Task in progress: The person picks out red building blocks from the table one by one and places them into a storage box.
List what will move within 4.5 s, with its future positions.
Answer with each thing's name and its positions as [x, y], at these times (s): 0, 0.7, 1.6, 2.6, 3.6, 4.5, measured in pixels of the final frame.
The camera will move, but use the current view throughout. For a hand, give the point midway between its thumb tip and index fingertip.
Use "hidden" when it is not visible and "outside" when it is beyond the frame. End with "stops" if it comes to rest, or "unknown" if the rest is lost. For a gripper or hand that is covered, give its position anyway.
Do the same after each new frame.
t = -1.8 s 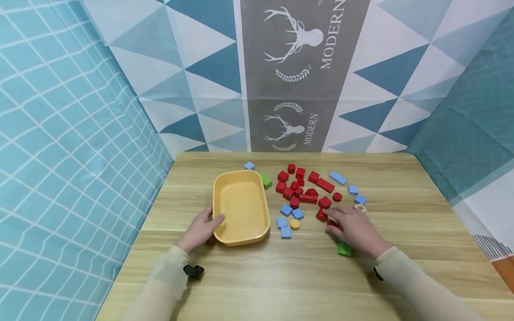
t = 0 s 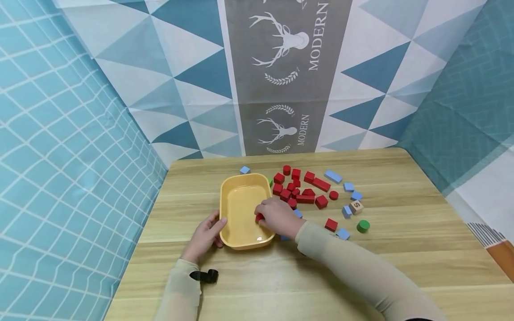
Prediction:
flat red square block: [331, 225] [331, 225] [331, 225] hidden [323, 220] [252, 225]
right hand: [252, 220] [251, 214] [250, 215] [302, 212] [314, 220] [243, 228]

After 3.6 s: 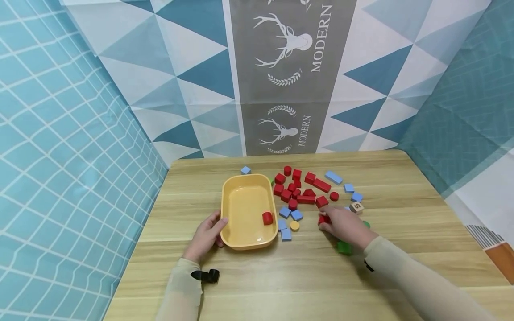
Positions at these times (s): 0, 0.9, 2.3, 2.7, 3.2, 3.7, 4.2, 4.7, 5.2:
flat red square block: [324, 220] [254, 225] stops
red cylinder block: [292, 204] [292, 204] [292, 204] [292, 204] [292, 204] [292, 204] [292, 204] [291, 206] [278, 194]
right hand: [315, 221] [245, 228] [245, 227] [245, 227] [245, 228] [273, 193] [294, 198] [286, 208] [272, 198]

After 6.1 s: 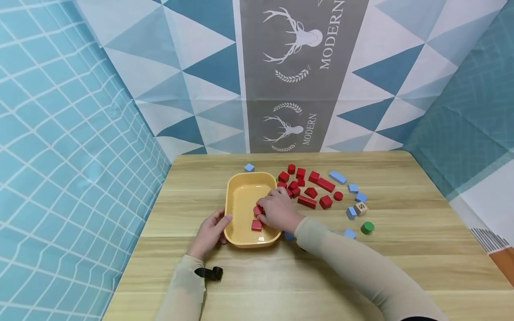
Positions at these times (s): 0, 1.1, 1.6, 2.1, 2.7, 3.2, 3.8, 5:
right hand: [253, 214] [252, 213] [252, 211] [253, 211] [247, 213] [243, 236] [267, 204] [252, 208]

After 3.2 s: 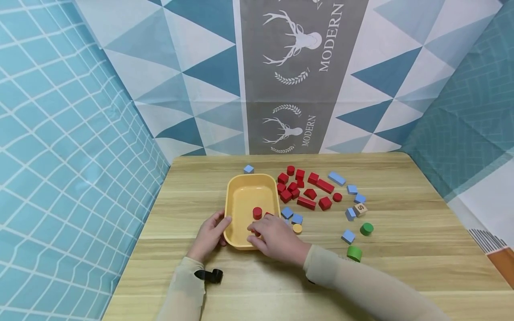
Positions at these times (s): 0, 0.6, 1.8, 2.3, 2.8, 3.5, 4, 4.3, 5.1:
red cube block: [285, 196] hidden hidden [262, 208] hidden hidden [269, 217] stops
right hand: [243, 237] [267, 205] [252, 210] [257, 208] [256, 213] [254, 208] [272, 185] [276, 188] [284, 190]

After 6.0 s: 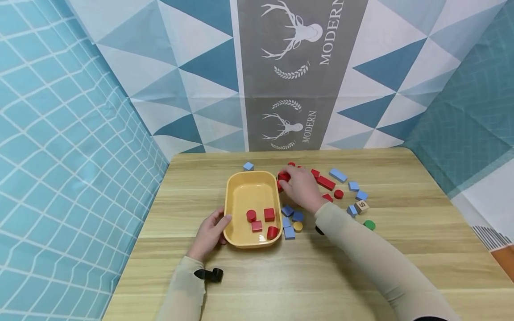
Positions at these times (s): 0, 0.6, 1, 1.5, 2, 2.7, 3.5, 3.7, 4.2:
red cylinder block: [284, 177] [259, 214] stops
long red rectangular block: [308, 201] [308, 201] [308, 201] [308, 201] [308, 201] [308, 200] [248, 228] [247, 236] [249, 239]
right hand: [275, 181] [251, 211] [251, 211] [252, 206] [301, 192] [303, 203] [243, 230] [238, 238] [241, 236]

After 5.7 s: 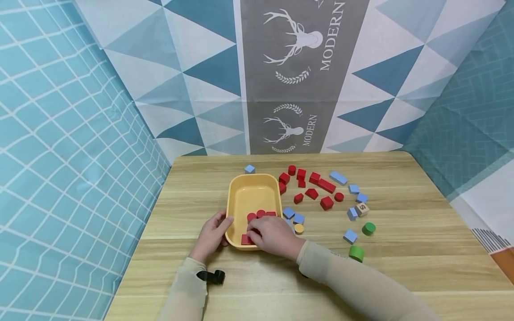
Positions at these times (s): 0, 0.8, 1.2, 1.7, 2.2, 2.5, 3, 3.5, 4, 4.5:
small red rounded block: [299, 198] [299, 198] [299, 198] [298, 198] [297, 197] [287, 187] [263, 203] hidden hidden hidden
right hand: [244, 237] [244, 237] [243, 236] [280, 186] [289, 201] [278, 192] [256, 208] stops

